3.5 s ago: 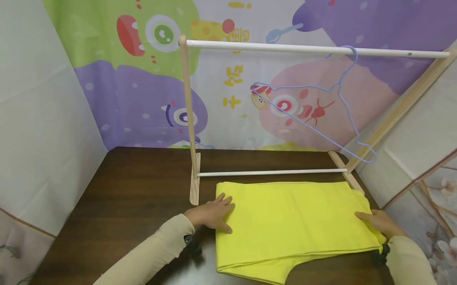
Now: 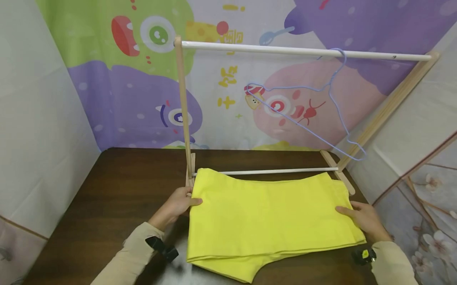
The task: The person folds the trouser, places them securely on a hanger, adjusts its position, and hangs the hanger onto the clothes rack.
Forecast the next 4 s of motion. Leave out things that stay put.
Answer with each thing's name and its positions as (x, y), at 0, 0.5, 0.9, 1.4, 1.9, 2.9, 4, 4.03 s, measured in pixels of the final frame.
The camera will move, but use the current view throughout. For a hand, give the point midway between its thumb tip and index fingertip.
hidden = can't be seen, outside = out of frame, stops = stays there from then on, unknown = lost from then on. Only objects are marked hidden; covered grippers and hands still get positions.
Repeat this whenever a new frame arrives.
folded yellow trousers: (271, 219) (250, 219) (237, 225) stops
left hand: (201, 194) (182, 196) (168, 204) (166, 210) (162, 201) (167, 203) (164, 207) (164, 207)
right hand: (335, 200) (316, 201) (303, 206) (304, 207) (303, 197) (299, 200) (320, 149) (322, 147)

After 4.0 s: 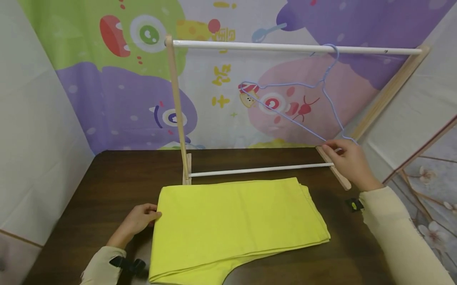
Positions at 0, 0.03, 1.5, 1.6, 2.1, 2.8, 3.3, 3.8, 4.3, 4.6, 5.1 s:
light blue wire hanger: (310, 108) (310, 108) (310, 108) (309, 107) (315, 102) (321, 96) (321, 101) (308, 122) (293, 141) (279, 152) (272, 154)
right hand: (316, 146) (317, 144) (315, 105) (314, 105) (321, 94) (329, 87) (330, 92) (318, 114) (304, 133) (290, 146) (278, 149)

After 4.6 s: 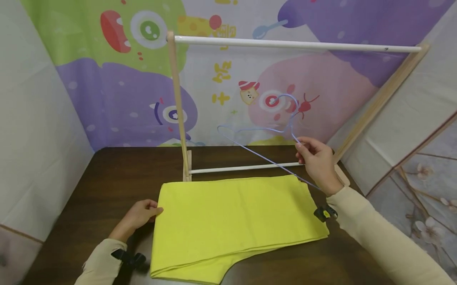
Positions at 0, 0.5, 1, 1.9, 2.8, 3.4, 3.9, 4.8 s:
light blue wire hanger: (278, 149) (271, 152) (242, 168) (224, 197) (223, 203) (216, 208) (215, 211) (215, 212)
left hand: (162, 206) (162, 206) (162, 206) (162, 206) (161, 206) (163, 209) (166, 212) (172, 200)
right hand: (290, 143) (278, 146) (248, 160) (229, 185) (234, 185) (226, 188) (225, 191) (225, 194)

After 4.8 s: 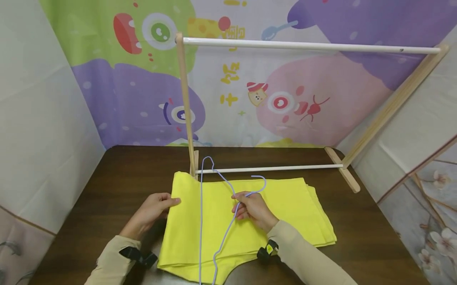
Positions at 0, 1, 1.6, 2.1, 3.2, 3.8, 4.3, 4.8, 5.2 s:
folded yellow trousers: (243, 224) (251, 226) (251, 228) (251, 229) (254, 226) (256, 224) (259, 221) stops
light blue wire hanger: (220, 213) (220, 215) (222, 216) (221, 216) (220, 220) (216, 219) (213, 217) (207, 213) (205, 211)
left hand: (178, 199) (205, 206) (215, 211) (217, 200) (222, 227) (222, 227) (210, 201) (208, 189) (205, 190)
right hand: (230, 195) (231, 197) (233, 199) (231, 199) (229, 205) (223, 202) (216, 204) (207, 196) (204, 198)

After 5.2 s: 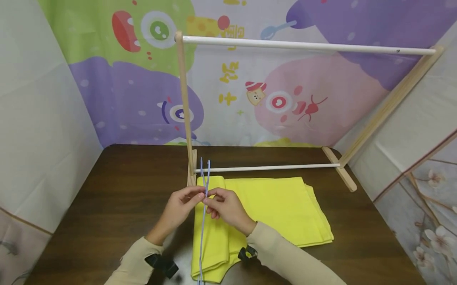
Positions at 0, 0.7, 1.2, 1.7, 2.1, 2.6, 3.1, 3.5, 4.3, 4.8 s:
folded yellow trousers: (257, 219) (257, 219) (255, 222) (252, 224) (250, 224) (250, 224) (248, 224) (245, 223) (239, 211) (246, 205)
light blue wire hanger: (204, 210) (194, 209) (187, 212) (185, 214) (184, 213) (186, 213) (185, 213) (186, 211) stops
left hand: (204, 189) (196, 190) (186, 191) (181, 189) (180, 184) stops
right hand: (202, 197) (213, 195) (225, 200) (218, 206) (214, 204) (214, 202) (213, 200) (216, 193) (233, 176) (254, 168)

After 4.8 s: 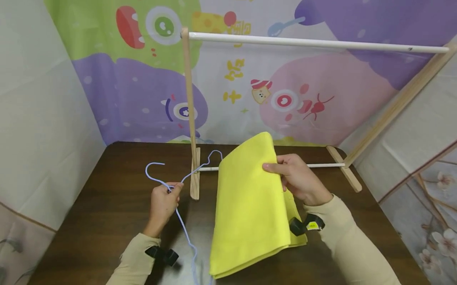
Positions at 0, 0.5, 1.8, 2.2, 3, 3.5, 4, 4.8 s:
right hand: (259, 168) (267, 165) (271, 179) (271, 186) (275, 194) (276, 197) (276, 196) (279, 190)

